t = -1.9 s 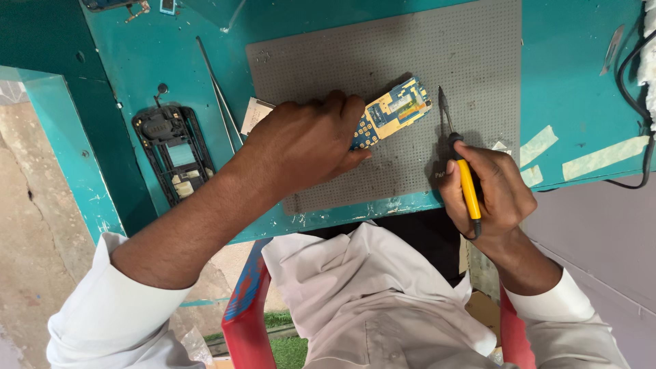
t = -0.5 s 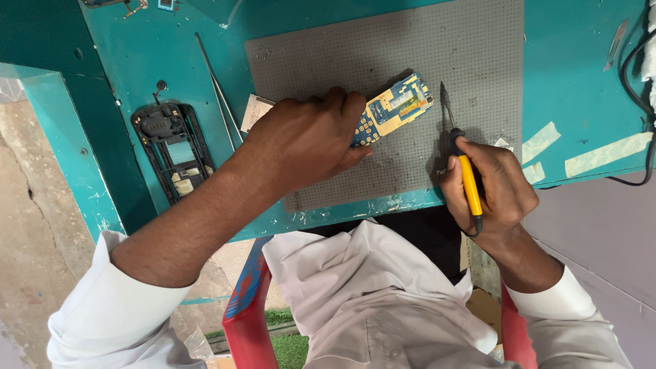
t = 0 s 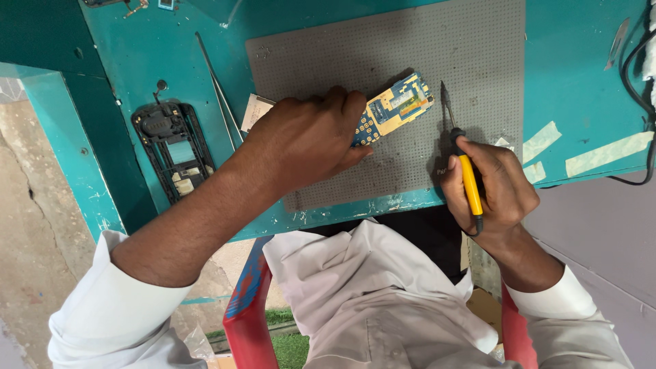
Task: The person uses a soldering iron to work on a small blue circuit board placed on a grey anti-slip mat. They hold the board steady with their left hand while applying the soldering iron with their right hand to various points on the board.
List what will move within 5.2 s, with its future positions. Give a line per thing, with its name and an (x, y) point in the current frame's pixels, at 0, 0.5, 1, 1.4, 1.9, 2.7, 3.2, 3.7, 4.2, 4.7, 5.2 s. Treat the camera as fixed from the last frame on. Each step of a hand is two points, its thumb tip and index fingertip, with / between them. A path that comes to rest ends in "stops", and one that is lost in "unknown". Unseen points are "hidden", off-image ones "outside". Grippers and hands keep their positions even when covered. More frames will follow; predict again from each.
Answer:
yellow-handled soldering iron: (462, 160) (462, 161) (465, 160) (469, 160) (498, 164) (430, 178) (425, 176) stops
right hand: (458, 154)/(468, 138) (458, 156)/(469, 139) (460, 155)/(471, 139) (462, 155)/(473, 140) (501, 171)/(502, 149) (427, 181)/(431, 171) (423, 179)/(425, 168) (422, 177)/(421, 165) stops

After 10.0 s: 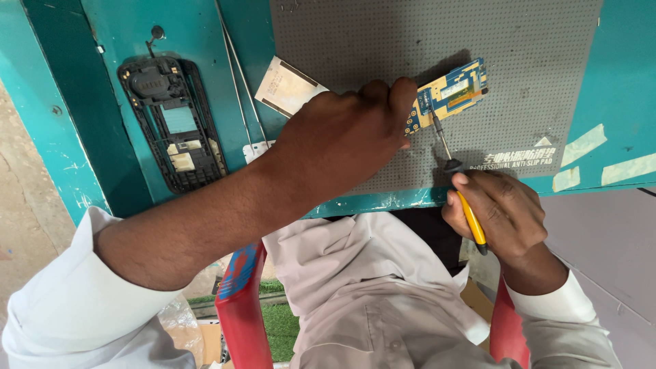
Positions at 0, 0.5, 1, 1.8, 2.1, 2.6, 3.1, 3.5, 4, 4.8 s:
yellow-handled soldering iron: (457, 181) (454, 179) (456, 180) (454, 181) (454, 181) (454, 182) (456, 184) (455, 179) (457, 182) (520, 177)
left hand: (402, 145)/(391, 95) (402, 144)/(390, 98) (401, 144)/(389, 98) (402, 146)/(388, 102) (403, 147)/(389, 102) (403, 147)/(389, 99) (404, 149)/(392, 96) (401, 148)/(391, 98) (403, 147)/(391, 97) (403, 149)/(382, 106)
right hand: (453, 185)/(460, 173) (451, 183)/(456, 172) (453, 183)/(458, 172) (452, 184)/(458, 173) (451, 185)/(457, 172) (452, 183)/(457, 173) (452, 185)/(458, 175) (450, 183)/(458, 173) (455, 183)/(460, 173) (513, 176)/(534, 166)

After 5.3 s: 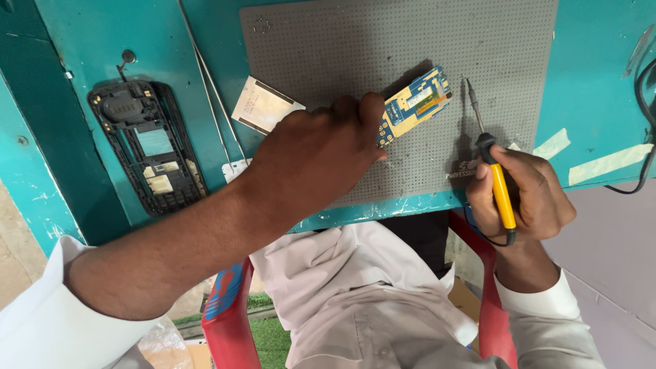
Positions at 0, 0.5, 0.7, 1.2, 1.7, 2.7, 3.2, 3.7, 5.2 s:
yellow-handled soldering iron: (494, 164) (492, 163) (492, 163) (489, 164) (490, 165) (494, 161) (461, 192) (449, 185) (450, 184)
right hand: (485, 156)/(503, 146) (482, 155)/(498, 145) (483, 155)/(497, 144) (480, 156)/(496, 144) (481, 155)/(497, 145) (485, 153)/(502, 142) (454, 191)/(466, 183) (442, 185)/(454, 174) (443, 185)/(458, 172)

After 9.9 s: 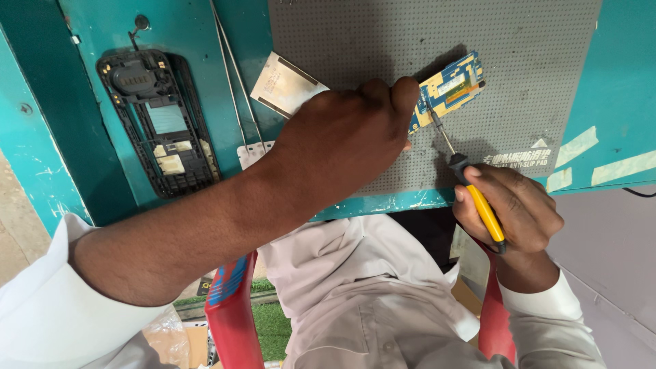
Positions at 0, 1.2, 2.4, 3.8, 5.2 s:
yellow-handled soldering iron: (466, 180) (543, 154) (525, 160) (527, 157) (593, 150)
right hand: (459, 180)/(475, 168) (531, 147)/(554, 145) (518, 147)/(533, 145) (517, 145)/(533, 144) (619, 148)/(596, 149)

